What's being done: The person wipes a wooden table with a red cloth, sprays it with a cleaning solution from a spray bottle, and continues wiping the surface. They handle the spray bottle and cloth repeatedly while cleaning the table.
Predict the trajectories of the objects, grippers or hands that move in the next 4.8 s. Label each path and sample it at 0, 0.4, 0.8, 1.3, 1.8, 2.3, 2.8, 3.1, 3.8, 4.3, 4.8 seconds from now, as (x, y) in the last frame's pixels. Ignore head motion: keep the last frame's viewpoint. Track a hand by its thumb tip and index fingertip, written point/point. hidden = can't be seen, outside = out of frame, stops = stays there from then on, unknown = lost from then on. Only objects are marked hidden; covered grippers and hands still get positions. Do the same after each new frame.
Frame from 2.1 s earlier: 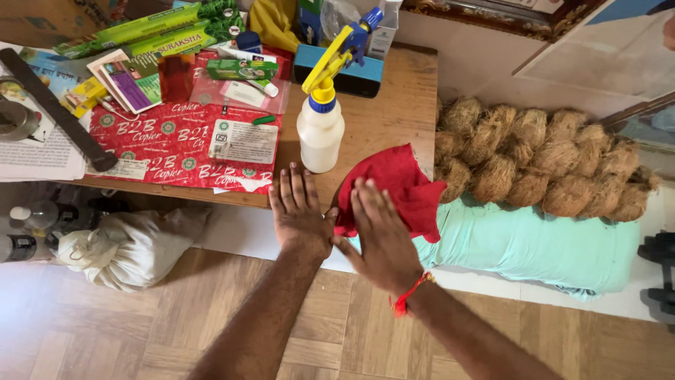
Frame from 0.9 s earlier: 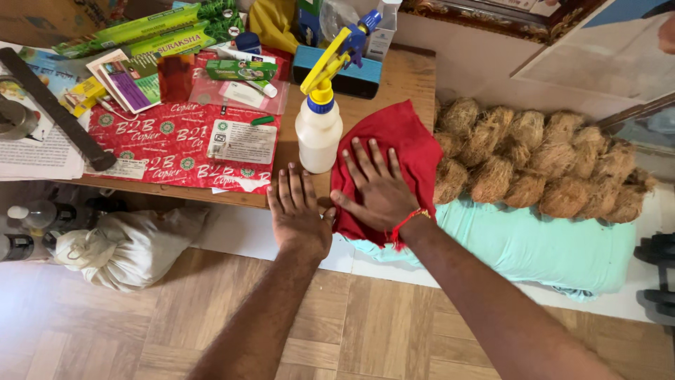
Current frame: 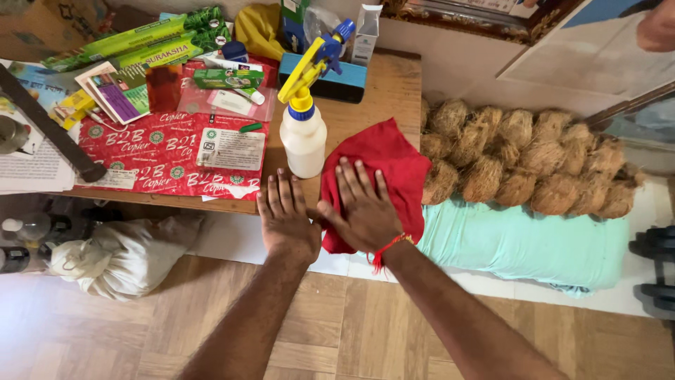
red cloth: (378, 179) (380, 181) (379, 196) (386, 193) (384, 189) stops
left hand: (317, 218)/(291, 176) (322, 212)/(293, 175) (322, 213)/(294, 176) (318, 221)/(294, 174) (320, 224)/(295, 176) (318, 220)/(294, 176) (325, 214)/(297, 177) (328, 213)/(297, 177) stops
right hand: (322, 205)/(342, 165) (349, 177)/(386, 145) (358, 207)/(401, 173) (321, 235)/(342, 194) (323, 239)/(343, 196) (323, 221)/(338, 181) (354, 179)/(379, 146) (362, 190)/(404, 155) (332, 212)/(354, 170) (360, 184)/(391, 153) (357, 207)/(386, 168)

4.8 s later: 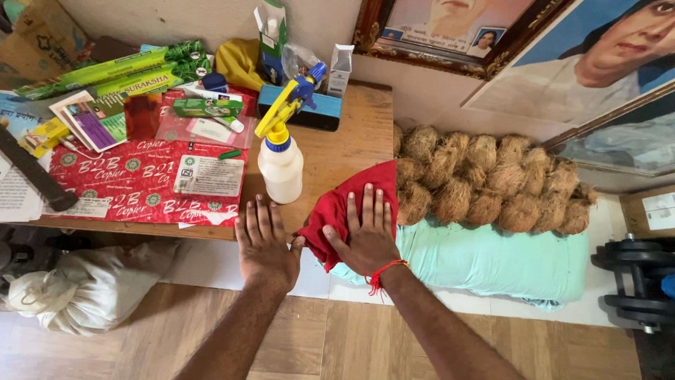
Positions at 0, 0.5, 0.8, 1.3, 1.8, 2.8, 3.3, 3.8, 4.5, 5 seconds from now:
left hand: (301, 237)/(272, 202) (302, 236)/(271, 200) (302, 237)/(272, 201) (302, 237)/(271, 202) (304, 208)/(263, 180) (288, 228)/(262, 197) (297, 236)/(254, 199) stops

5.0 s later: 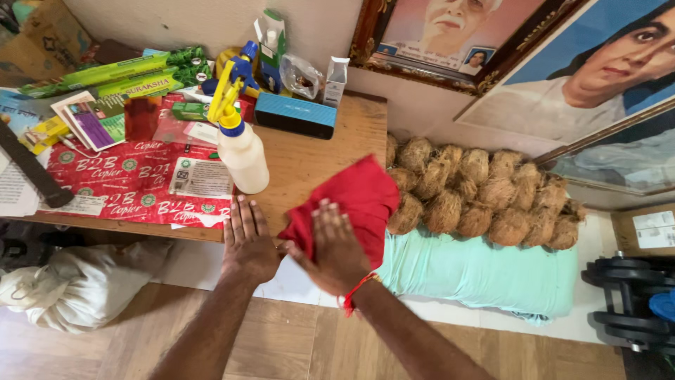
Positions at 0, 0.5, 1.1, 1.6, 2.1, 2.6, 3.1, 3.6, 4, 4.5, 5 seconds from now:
red cloth: (346, 213) (339, 207) (341, 215) (337, 204) (336, 204) (339, 198) (333, 196) (341, 208) (340, 214) (347, 230) (346, 233)
left hand: (290, 241)/(250, 201) (290, 243)/(251, 202) (290, 241)/(250, 201) (291, 240)/(250, 201) (289, 240)/(249, 201) (291, 240)/(251, 201) (290, 240)/(251, 201) (288, 245)/(255, 203) (293, 239)/(254, 199) (293, 240)/(251, 200) (311, 252)/(301, 220)
right hand: (291, 247)/(322, 207) (309, 198)/(331, 172) (302, 221)/(341, 194) (315, 197)/(333, 169) (313, 211)/(332, 181) (314, 191)/(326, 160) (310, 200)/(328, 170) (310, 250)/(318, 214) (335, 225)/(353, 195) (352, 246)/(366, 217) (361, 228)/(382, 203)

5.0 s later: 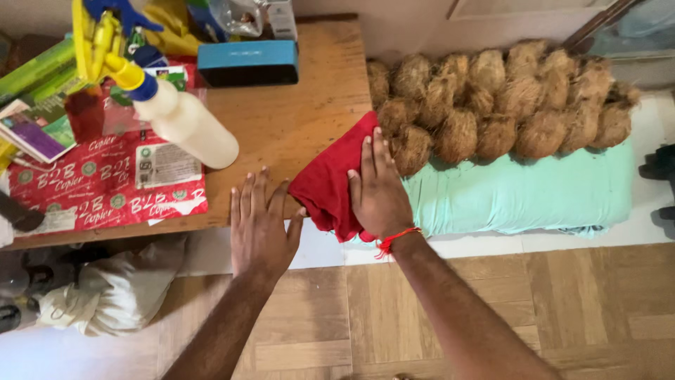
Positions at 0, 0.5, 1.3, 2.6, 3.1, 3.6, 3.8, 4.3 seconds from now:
red cloth: (337, 182) (362, 179) (389, 185) (376, 178) (382, 171) (380, 168) (377, 183) (378, 179)
left hand: (301, 211)/(283, 179) (331, 211)/(352, 194) (346, 169)/(339, 135) (347, 167)/(345, 128) (340, 162)/(344, 129) (350, 163)/(361, 135) (351, 160)/(362, 132) (345, 162)/(355, 129)
right hand: (353, 172)/(371, 137) (371, 168)/(378, 139) (417, 175)/(393, 159) (383, 199)/(367, 167) (388, 192)/(372, 152) (384, 190)/(372, 145) (383, 209)/(376, 166) (382, 204)/(379, 161)

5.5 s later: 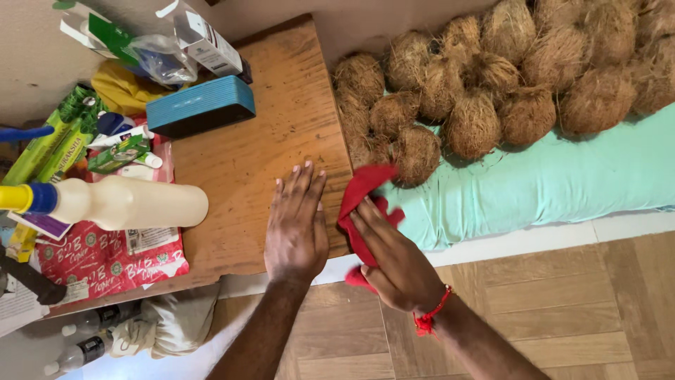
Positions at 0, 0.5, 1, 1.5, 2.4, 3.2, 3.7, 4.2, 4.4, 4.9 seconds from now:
red cloth: (364, 214) (364, 207) (368, 179) (354, 192) (346, 163) (348, 176) (339, 146) (336, 144) (344, 164) (341, 159)
right hand: (369, 265)/(357, 208) (371, 250)/(360, 195) (386, 174)/(359, 159) (366, 207)/(349, 171) (344, 193)/(338, 160) (358, 212)/(344, 174) (349, 185)/(333, 143) (346, 185)/(332, 142) (355, 207)/(339, 164) (351, 199)/(336, 157)

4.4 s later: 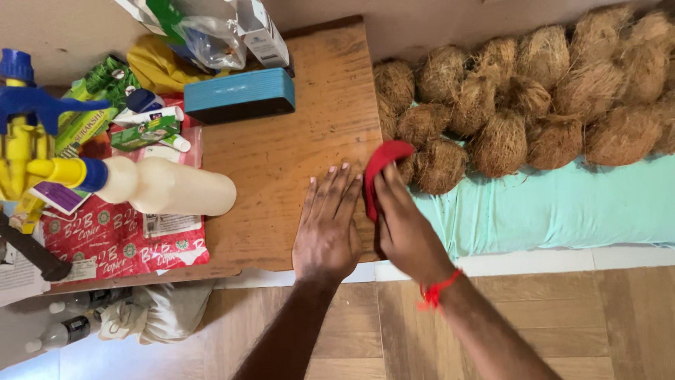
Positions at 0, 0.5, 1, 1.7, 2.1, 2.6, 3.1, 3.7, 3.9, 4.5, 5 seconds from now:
red cloth: (381, 171) (379, 166) (381, 180) (383, 202) (382, 198) (380, 154) (379, 142) (384, 150) (395, 206) (409, 192) (394, 177)
left hand: (344, 218)/(355, 174) (342, 216)/(354, 177) (340, 216)/(356, 175) (349, 184)/(357, 175) (344, 173)/(352, 142) (342, 176)/(355, 141) stops
right hand: (386, 215)/(376, 171) (383, 207)/(375, 163) (385, 221)/(376, 181) (385, 246)/(380, 205) (385, 245)/(379, 204) (381, 196)/(372, 154) (381, 181)/(372, 139) (387, 180)/(382, 145) (398, 220)/(397, 194) (431, 176)/(414, 155) (406, 196)/(396, 173)

